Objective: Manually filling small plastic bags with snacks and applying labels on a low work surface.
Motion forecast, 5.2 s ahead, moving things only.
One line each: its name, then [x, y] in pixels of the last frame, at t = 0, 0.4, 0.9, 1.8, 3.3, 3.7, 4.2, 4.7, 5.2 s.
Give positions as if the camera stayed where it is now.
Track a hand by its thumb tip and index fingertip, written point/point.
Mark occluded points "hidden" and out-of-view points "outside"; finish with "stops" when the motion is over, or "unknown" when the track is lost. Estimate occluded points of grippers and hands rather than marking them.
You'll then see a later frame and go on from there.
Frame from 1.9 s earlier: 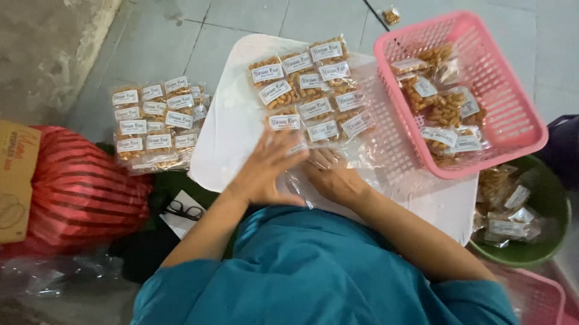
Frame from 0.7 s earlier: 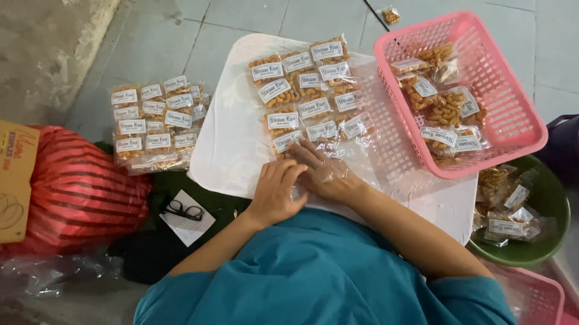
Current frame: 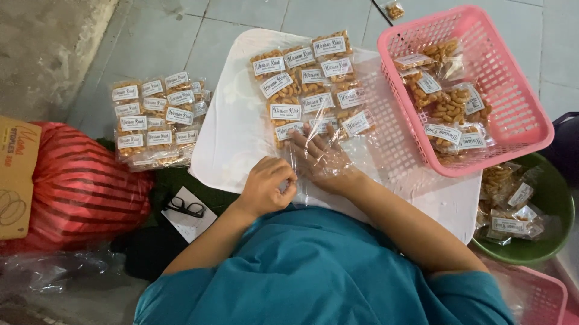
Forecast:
left hand: [292, 174]/[292, 184] [300, 145]/[300, 124] [312, 161]/[314, 130] [353, 98]/[346, 67] [297, 144]/[294, 106] [296, 146]/[294, 125] [303, 169]/[300, 150] [293, 157]/[298, 147] [306, 136]/[303, 115]
right hand: [295, 167]/[287, 143] [310, 178]/[321, 142] [317, 180]/[320, 142] [359, 135]/[363, 120] [348, 141]/[363, 101] [340, 143]/[345, 110] [313, 163]/[304, 151] [310, 171]/[302, 152] [311, 172]/[302, 152]

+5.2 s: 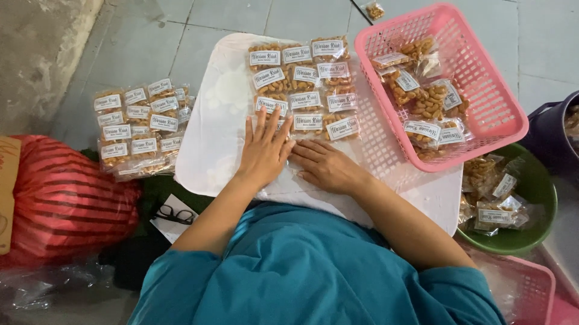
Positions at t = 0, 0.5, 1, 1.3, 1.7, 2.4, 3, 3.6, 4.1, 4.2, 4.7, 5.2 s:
left hand: [293, 138]/[290, 117] [294, 145]/[291, 120] [292, 147]/[292, 121] [293, 146]/[291, 121] [289, 146]/[292, 122] [266, 150]/[252, 144] [264, 149]/[256, 145] [262, 144]/[260, 139] [259, 144]/[256, 135] [258, 142]/[254, 133] [256, 127]/[253, 126] [247, 122]/[249, 120]
right hand: [300, 173]/[290, 154] [313, 154]/[313, 128] [312, 155]/[311, 126] [312, 154]/[311, 126] [321, 145]/[313, 125] [358, 140]/[368, 131] [363, 139]/[364, 140] [354, 136]/[356, 140] [356, 144]/[354, 140] [358, 144]/[354, 139] [360, 130]/[356, 130] [355, 107]/[355, 116]

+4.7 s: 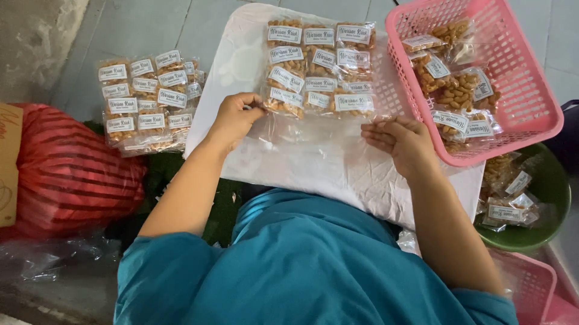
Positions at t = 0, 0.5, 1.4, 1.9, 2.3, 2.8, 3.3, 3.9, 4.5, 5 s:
clear bag filled with labeled snack packets: [320, 76] [321, 74] [321, 77] [318, 89] [319, 89] [322, 92] [324, 95] [326, 100] [325, 99] [296, 87]
left hand: [269, 111]/[266, 110] [261, 106]/[263, 103] [283, 107]/[265, 113] [262, 119]/[263, 89] [309, 116]/[308, 86] [313, 128]/[312, 104] [313, 135]/[315, 127] [314, 170]/[316, 170] [308, 157]/[308, 149] [268, 116]/[274, 117]
right hand: [383, 123]/[377, 122] [378, 97]/[376, 107] [362, 133]/[383, 112] [363, 149]/[385, 105] [327, 130]/[336, 96] [318, 142]/[327, 120] [321, 147]/[320, 137] [331, 161]/[334, 155] [328, 147]/[323, 138] [283, 147]/[271, 138]

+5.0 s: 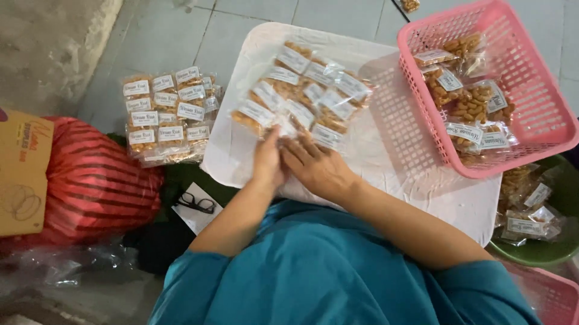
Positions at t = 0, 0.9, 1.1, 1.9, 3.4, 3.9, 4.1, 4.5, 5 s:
clear bag filled with labeled snack packets: [303, 97] [154, 107] [155, 107] [158, 112] stops
handful of small snack packets: hidden hidden hidden hidden [511, 187] outside outside [481, 105] [481, 105]
left hand: [276, 126]/[282, 126] [148, 137]/[146, 131] [146, 135]/[145, 128] [164, 128]/[139, 120] [208, 113]/[198, 107] stops
right hand: [291, 154]/[280, 146] [426, 190]/[430, 170] [459, 207]/[462, 193] [465, 226]/[470, 230] [500, 191]/[517, 197] outside outside [507, 116]/[549, 69] [483, 211]/[540, 205]

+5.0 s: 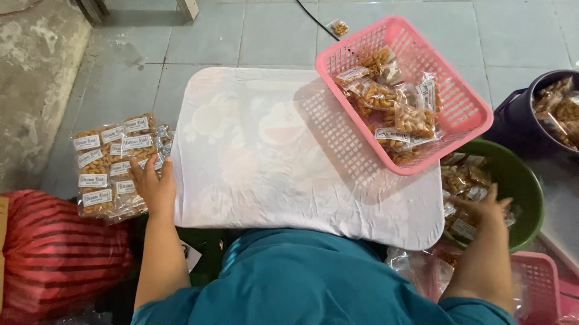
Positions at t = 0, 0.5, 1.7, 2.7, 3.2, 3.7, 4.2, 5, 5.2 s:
handful of small snack packets: hidden [467, 196] [483, 96] [410, 104] stops
large empty clear plastic bag: hidden hidden hidden [484, 294] [478, 302] [476, 274] [333, 155] [273, 127] [262, 156]
left hand: [169, 161]/[160, 156] [170, 163]/[160, 159] [172, 163]/[161, 159] [176, 165]/[179, 175] [176, 166]/[177, 175] [183, 168]/[169, 161] [272, 220]/[262, 125] [147, 217]/[101, 149] [194, 148]/[173, 124]
right hand: [447, 204]/[496, 189] [445, 201]/[458, 197] [455, 96]/[486, 87] [451, 277]/[471, 281] [474, 285]/[473, 283] [495, 269]/[497, 269] [330, 104]/[342, 109] [331, 115]/[340, 86] [328, 136]/[328, 107]

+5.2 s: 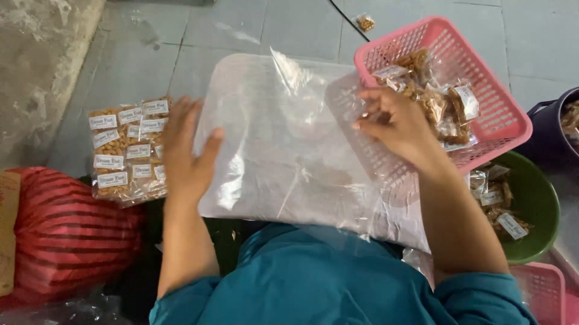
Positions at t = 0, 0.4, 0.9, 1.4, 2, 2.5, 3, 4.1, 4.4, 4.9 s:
large empty clear plastic bag: [285, 144] [288, 148] [288, 154] [275, 145] [277, 153] [269, 153] [286, 154] [279, 146] stops
left hand: [222, 131]/[202, 103] [229, 147]/[202, 120] [220, 142]/[214, 139] [193, 142]/[183, 131] [192, 145]/[175, 137] [183, 143]/[180, 136] [161, 152]/[166, 123] [188, 104]/[190, 132] [193, 118]/[197, 131] [203, 115]/[204, 119]
right hand: [355, 129]/[358, 99] [357, 131]/[363, 104] [350, 162]/[378, 108] [356, 161]/[371, 120] [364, 151]/[368, 128] [344, 172]/[336, 161] [391, 117]/[385, 118] [530, 160]/[515, 168] [463, 162]/[461, 160] [467, 163]/[464, 162]

